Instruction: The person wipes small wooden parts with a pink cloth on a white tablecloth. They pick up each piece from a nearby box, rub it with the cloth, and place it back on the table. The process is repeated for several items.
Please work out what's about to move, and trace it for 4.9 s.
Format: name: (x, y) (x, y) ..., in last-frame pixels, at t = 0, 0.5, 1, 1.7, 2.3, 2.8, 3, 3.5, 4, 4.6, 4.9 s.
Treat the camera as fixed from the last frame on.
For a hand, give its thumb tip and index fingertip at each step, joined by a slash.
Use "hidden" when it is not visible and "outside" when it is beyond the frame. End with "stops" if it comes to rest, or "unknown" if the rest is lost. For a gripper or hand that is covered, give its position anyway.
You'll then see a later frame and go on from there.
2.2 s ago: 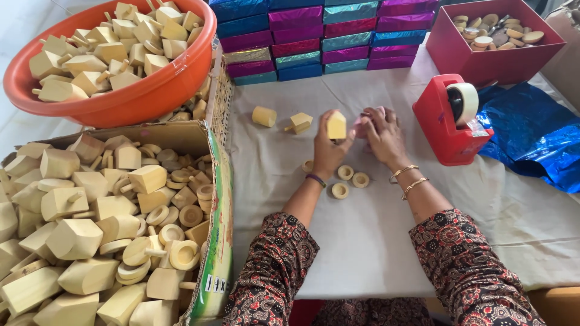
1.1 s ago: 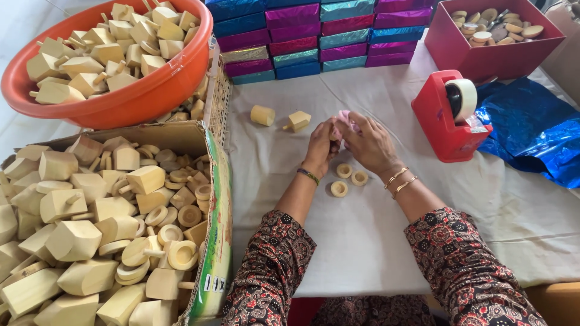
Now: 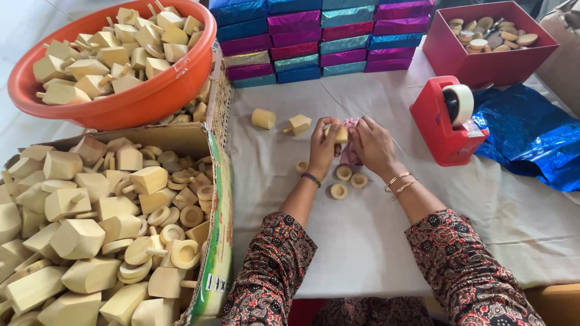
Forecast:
pink cloth: (352, 145) (352, 144) (352, 146) (352, 138) (356, 139) (356, 138) (349, 132) (352, 144) (351, 146) (350, 154) (357, 157)
wooden spinning top: (340, 134) (343, 132) (343, 130) (339, 133) (342, 128) (342, 128) (342, 136) (341, 124) (336, 121) (337, 114) (333, 113)
left hand: (336, 123)/(338, 126) (336, 122)/(340, 124) (339, 126)/(341, 121) (340, 124)/(337, 120) (344, 124)/(348, 125) (342, 125)/(340, 122) (337, 121)/(334, 121) (342, 127)/(325, 115) (335, 123)/(330, 112) (342, 123)/(334, 108) (333, 121)/(322, 108)
right hand: (351, 129)/(357, 129) (354, 126)/(360, 127) (357, 124)/(360, 125) (352, 127)/(360, 127) (358, 124)/(364, 124) (359, 121)/(362, 124) (348, 128)/(357, 131) (356, 123)/(358, 130) (348, 135)/(350, 134) (350, 126)/(348, 137) (354, 125)/(348, 140)

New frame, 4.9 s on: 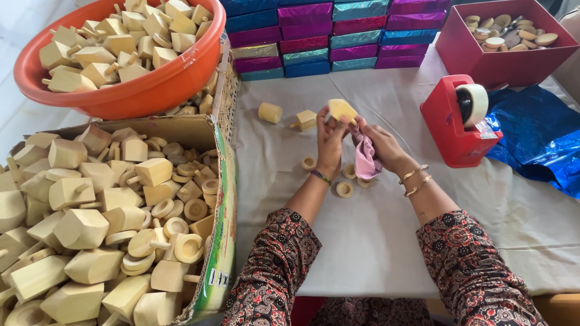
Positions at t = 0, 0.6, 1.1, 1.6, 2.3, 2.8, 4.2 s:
pink cloth: (364, 156) (355, 125) (356, 128) (369, 124) (356, 134) (362, 128) (357, 147)
wooden spinning top: (342, 110) (348, 127) (353, 139) (365, 137) (337, 131) (329, 132) (329, 132)
small wooden ring: (350, 171) (350, 171) (350, 171) (350, 171) (350, 171) (355, 158) hidden
left hand: (341, 118)/(331, 105) (352, 129)/(348, 121) (349, 128)/(350, 127) (356, 128)/(355, 125) (341, 135)/(333, 129) (355, 160)/(349, 157) (349, 125)/(352, 108)
right hand: (362, 123)/(356, 138) (360, 124)/(361, 124) (346, 138)/(358, 124) (371, 118)/(371, 126) (353, 149)/(356, 126) (366, 133)/(363, 121) (355, 132)/(348, 139)

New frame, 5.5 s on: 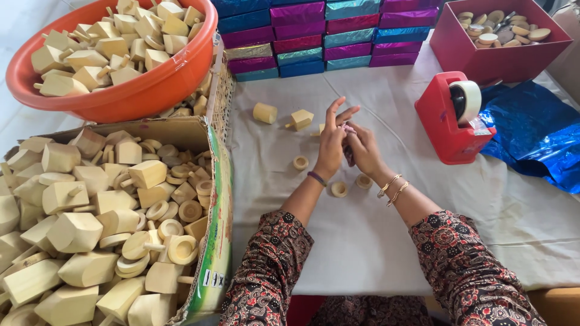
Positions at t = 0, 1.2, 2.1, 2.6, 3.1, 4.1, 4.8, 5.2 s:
pink cloth: (348, 140) (350, 148) (347, 135) (349, 141) (351, 141) (344, 137) (359, 121) (360, 123)
left hand: (339, 124)/(341, 99) (347, 129)/(341, 103) (327, 115)/(329, 101) (335, 121)/(335, 99) (335, 117)/(340, 103) (333, 119)/(350, 119) (349, 120)/(351, 111) (353, 129)/(353, 116)
right hand: (347, 134)/(341, 138) (337, 136)/(332, 136) (341, 136)/(342, 131) (340, 135)/(339, 130) (341, 140)/(340, 130) (343, 136)/(338, 129) (353, 124)/(355, 115) (357, 125)/(356, 120)

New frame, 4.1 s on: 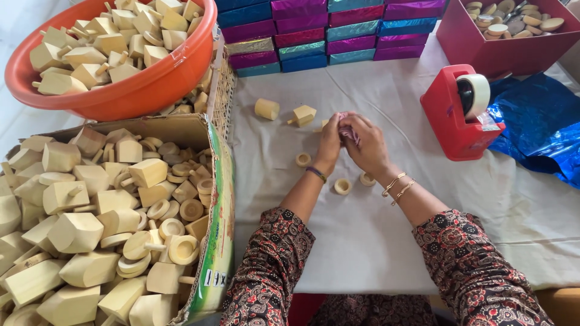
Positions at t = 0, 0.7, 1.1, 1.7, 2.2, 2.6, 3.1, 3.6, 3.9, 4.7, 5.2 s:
pink cloth: (347, 132) (362, 116) (363, 118) (361, 114) (363, 114) (381, 114) (383, 111) (365, 114) (356, 109) (365, 107) (367, 107)
small wooden ring: hidden hidden (353, 118) hidden hidden hidden (355, 138) stops
small wooden ring: (367, 178) (367, 178) (367, 178) (367, 178) (367, 178) (367, 178) (371, 157) (361, 122) hidden hidden (356, 116)
left hand: (335, 114)/(353, 114) (352, 115)/(354, 106) (355, 125)/(355, 111) (354, 118)/(354, 126) (359, 121)/(360, 128) (357, 139)/(357, 128) (367, 158)/(371, 151) (359, 119)/(364, 119) (351, 112)/(356, 109) (361, 116)/(365, 106) (353, 115)/(362, 106)
right hand: (345, 131)/(340, 124) (356, 119)/(358, 110) (360, 120)/(359, 115) (366, 119)/(363, 108) (367, 111)/(365, 116) (389, 97)/(382, 110) (392, 95)/(385, 104) (369, 111)/(369, 109) (358, 118)/(359, 106) (369, 111)/(366, 112) (366, 116)/(363, 103)

